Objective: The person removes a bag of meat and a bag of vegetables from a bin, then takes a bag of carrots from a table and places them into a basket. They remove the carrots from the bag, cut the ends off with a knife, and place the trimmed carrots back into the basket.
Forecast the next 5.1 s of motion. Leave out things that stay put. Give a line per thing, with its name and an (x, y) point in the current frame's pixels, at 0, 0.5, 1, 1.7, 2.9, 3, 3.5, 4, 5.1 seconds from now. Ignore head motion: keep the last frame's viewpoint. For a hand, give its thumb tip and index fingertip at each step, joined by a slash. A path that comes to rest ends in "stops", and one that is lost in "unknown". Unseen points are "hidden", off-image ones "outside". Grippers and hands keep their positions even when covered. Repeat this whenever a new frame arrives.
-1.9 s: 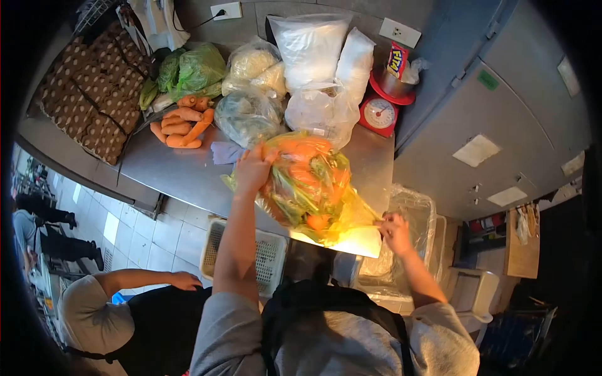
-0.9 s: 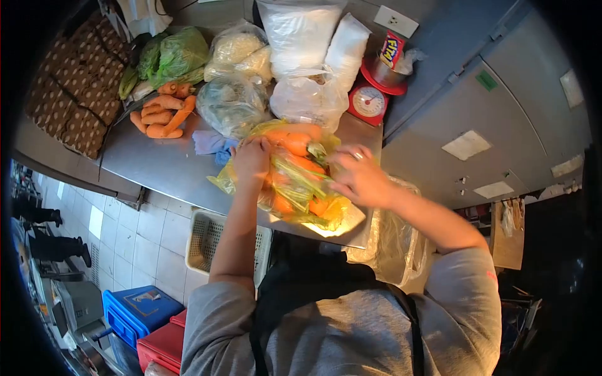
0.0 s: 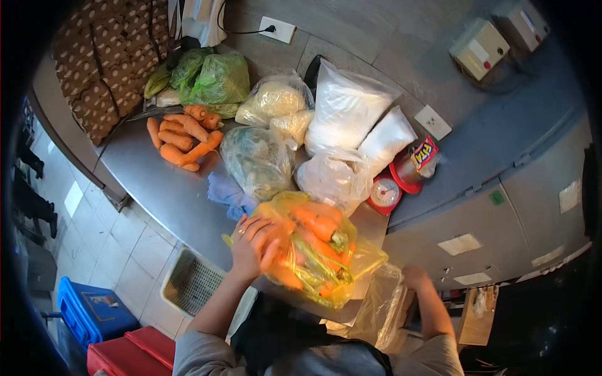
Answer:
large black-handled knife: hidden hidden hidden (406, 23) (385, 295) (381, 283) (343, 216) (413, 283) (454, 356)
carrot: hidden hidden hidden hidden hidden hidden hidden (332, 237) (398, 328)
left hand: (275, 242)/(274, 226) (259, 243)/(258, 225) (254, 229)/(255, 219) (256, 226)/(256, 221) (291, 214)/(283, 207) (290, 211)/(283, 209) (284, 211)/(279, 212) (303, 231)/(313, 210) (384, 330)/(390, 313)
right hand: (400, 285)/(403, 275) (315, 60)/(313, 58) (309, 83)/(318, 71) (408, 46)/(432, 54) (393, 320)/(404, 316) (393, 307)/(405, 303) (364, 228)/(366, 226) (411, 310)/(421, 311) (430, 364)/(428, 361)

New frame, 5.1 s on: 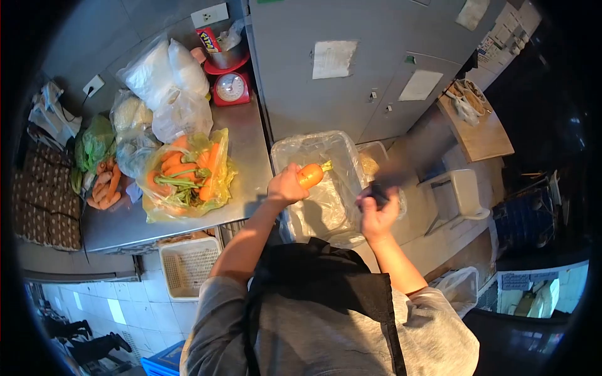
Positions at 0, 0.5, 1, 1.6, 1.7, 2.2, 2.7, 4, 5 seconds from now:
large black-handled knife: (403, 164) (337, 217) (322, 223) (334, 218) (333, 215) (340, 212) (340, 210) (320, 224) (326, 212)
carrot: (305, 178) (278, 212) (204, 265) (184, 271) stops
carrot: hidden hidden hidden hidden hidden (155, 176) (165, 185) (280, 205) (182, 257)
left hand: (306, 191)/(297, 170) (282, 226)/(273, 201) (213, 269)/(203, 267) (140, 183)/(137, 173) (151, 171)/(154, 163) (155, 182)/(152, 168) (158, 197)/(164, 180) (274, 219)/(265, 198) (140, 216)/(133, 214)
right hand: (364, 195)/(368, 193) (346, 234)/(357, 230) (330, 238)/(344, 236) (337, 241)/(352, 242) (336, 240)/(351, 241) (340, 234)/(350, 238) (341, 233)/(350, 238) (323, 239)/(334, 236) (332, 233)/(344, 231)

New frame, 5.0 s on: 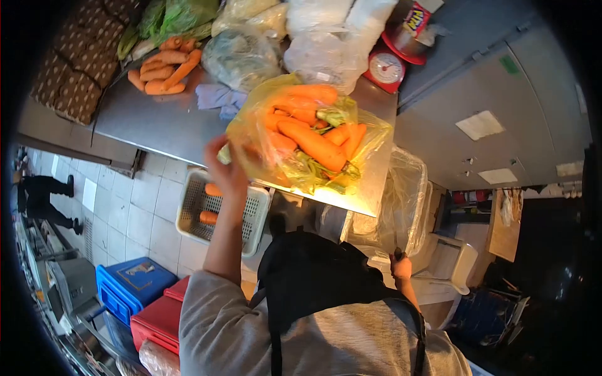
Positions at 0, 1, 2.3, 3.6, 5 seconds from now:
large black-handled knife: (394, 233) (481, 258) (396, 242) (395, 237) (421, 232)
carrot: (313, 145) (418, 202) (216, 203) stops
carrot: hidden hidden hidden (308, 108) (393, 221)
left hand: (233, 145)/(224, 138) (421, 219)/(421, 196) (210, 182)/(195, 181) (313, 125)/(308, 97) (379, 233)/(392, 206)
right hand: (391, 254)/(398, 257) (447, 259)/(452, 260) (390, 259)/(397, 263) (387, 263)/(389, 267) (411, 259)/(417, 254)

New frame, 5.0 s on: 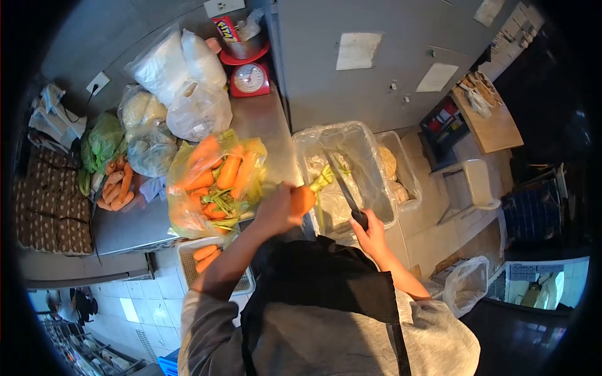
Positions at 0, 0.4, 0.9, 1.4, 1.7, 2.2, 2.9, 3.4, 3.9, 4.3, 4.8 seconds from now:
large black-handled knife: (345, 191) (358, 198) (358, 216) (354, 200) (351, 202) (364, 199) (387, 180) (362, 220) (347, 216) (352, 210) (359, 214)
carrot: (299, 200) (341, 177) (250, 254) (209, 277) stops
carrot: hidden hidden hidden hidden hidden (191, 188) (336, 177) (319, 203) (230, 284) stops
left hand: (296, 217)/(291, 189) (334, 189)/(338, 168) (256, 261)/(240, 243) (196, 262)/(189, 264) (204, 201)/(198, 193) (203, 195)/(195, 185) (338, 195)/(330, 168) (313, 221)/(309, 190) (217, 277)/(211, 291) (166, 240)/(158, 240) (218, 215)/(213, 202)
right hand: (351, 223)/(359, 213) (358, 220)/(368, 220) (367, 232)/(377, 229) (362, 220)/(373, 218) (357, 221)/(366, 225) (365, 217)/(372, 222) (377, 203)/(388, 199) (366, 234)/(374, 231) (356, 231)/(367, 230) (358, 228)/(368, 229) (364, 234)/(373, 238)

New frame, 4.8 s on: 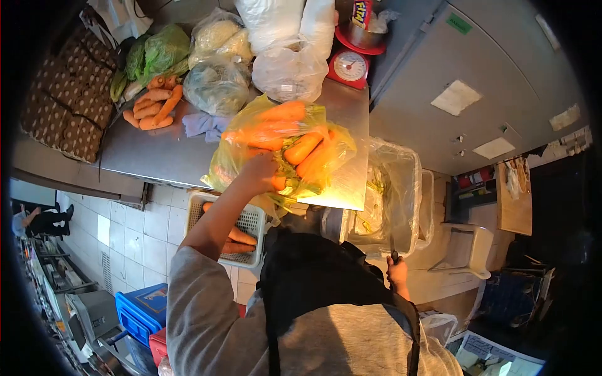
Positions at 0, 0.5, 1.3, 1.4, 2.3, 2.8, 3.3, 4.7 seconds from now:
large black-handled knife: (391, 237) (386, 226) (397, 231) (399, 232) (457, 238) (392, 240) (378, 235) (392, 239)
carrot: (274, 181) (282, 175) (276, 144) (274, 141) (398, 194) (389, 222) (227, 240) (244, 219)
left hand: (273, 186)/(274, 170) (284, 184)/(284, 165) (279, 160)/(276, 136) (281, 154)/(275, 127) (397, 200)/(401, 187) (385, 233)/(389, 212) (233, 236)/(230, 244) (269, 159)/(271, 137)
right hand: (388, 257)/(393, 263) (383, 244)/(388, 248) (392, 247)/(397, 252) (392, 249)/(397, 254) (436, 251)/(442, 249) (390, 250)/(398, 249) (382, 248)/(390, 251) (389, 256)/(393, 260)

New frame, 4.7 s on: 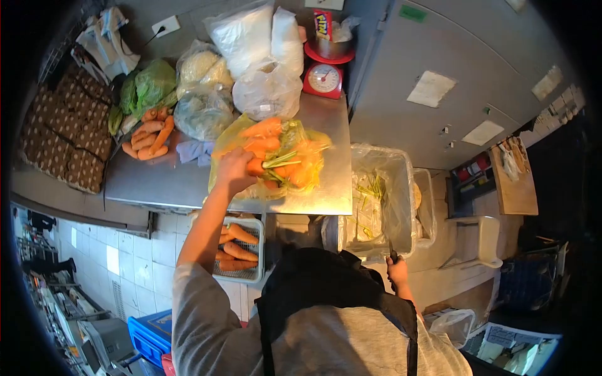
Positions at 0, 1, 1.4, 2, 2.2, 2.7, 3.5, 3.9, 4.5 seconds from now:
large black-handled knife: (389, 240) (388, 224) (387, 248) (384, 233) (384, 241) (396, 230) (396, 216) (386, 247) (376, 231)
carrot: (252, 166) (379, 192) (254, 242) (216, 241) stops
carrot: hidden (265, 201) (265, 201) (265, 201) (263, 203) (232, 144) (379, 196) (312, 241) (221, 248)
left hand: (253, 175)/(253, 154) (384, 203)/(384, 183) (264, 248)/(244, 237) (235, 188)/(233, 180) (258, 207)/(260, 194) (254, 149)/(231, 134) (382, 207)/(380, 185) (320, 253)/(317, 231) (204, 238)/(194, 240)
right hand: (389, 257)/(394, 261) (387, 246)/(395, 246) (392, 267)/(401, 266) (384, 249)/(393, 251) (383, 258)/(392, 261) (390, 249)/(395, 254) (391, 239)/(401, 239) (389, 264)/(396, 264) (379, 247)/(389, 249)

